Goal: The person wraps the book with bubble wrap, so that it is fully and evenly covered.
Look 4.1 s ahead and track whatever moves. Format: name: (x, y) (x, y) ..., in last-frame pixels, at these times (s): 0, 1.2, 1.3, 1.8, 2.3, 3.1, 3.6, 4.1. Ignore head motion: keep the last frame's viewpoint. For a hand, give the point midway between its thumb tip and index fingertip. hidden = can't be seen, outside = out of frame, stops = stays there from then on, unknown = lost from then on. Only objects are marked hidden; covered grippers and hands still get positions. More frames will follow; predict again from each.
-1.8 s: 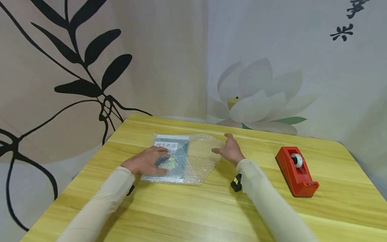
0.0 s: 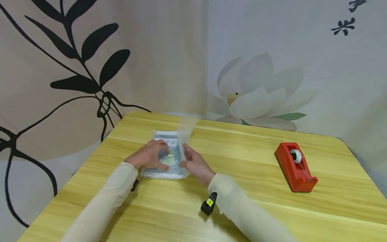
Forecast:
left hand: (166, 162) (161, 156) (163, 155) (168, 158) (167, 158) (164, 155) stops
right hand: (179, 153) (162, 169) (163, 170) (164, 169) (165, 169) (164, 174) (190, 165) (222, 165)

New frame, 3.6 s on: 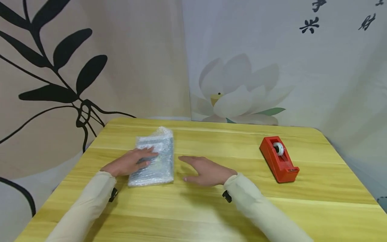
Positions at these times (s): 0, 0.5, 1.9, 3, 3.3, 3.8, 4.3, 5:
piece of clear tape: hidden hidden (289, 164) (289, 157) (289, 162) (292, 166) (291, 172) (291, 174)
right hand: (177, 168) (209, 164) (288, 167) (286, 158) (288, 162) (289, 167) (292, 172) (294, 179)

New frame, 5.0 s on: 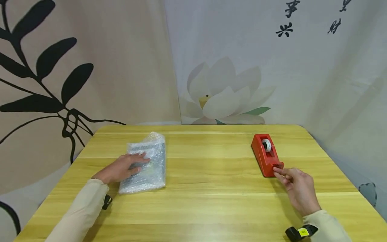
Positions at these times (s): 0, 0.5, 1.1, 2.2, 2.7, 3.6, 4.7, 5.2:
piece of clear tape: (278, 168) (278, 169) (277, 169) (282, 177) (268, 171) (206, 166) (153, 158) (140, 158)
left hand: (142, 165) (142, 165) (142, 164) (142, 165) (142, 165) (140, 162) (140, 161) (139, 158)
right hand: (281, 172) (275, 169) (276, 172) (282, 178) (266, 175) (207, 171) (156, 163) (143, 166)

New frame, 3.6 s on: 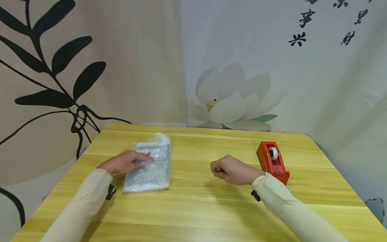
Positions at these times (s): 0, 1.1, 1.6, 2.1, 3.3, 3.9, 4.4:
piece of clear tape: (212, 170) (160, 159) (147, 158) (144, 157) (147, 158) (150, 158) hidden
right hand: (212, 175) (162, 164) (149, 166) (146, 167) (145, 168) (151, 164) unknown

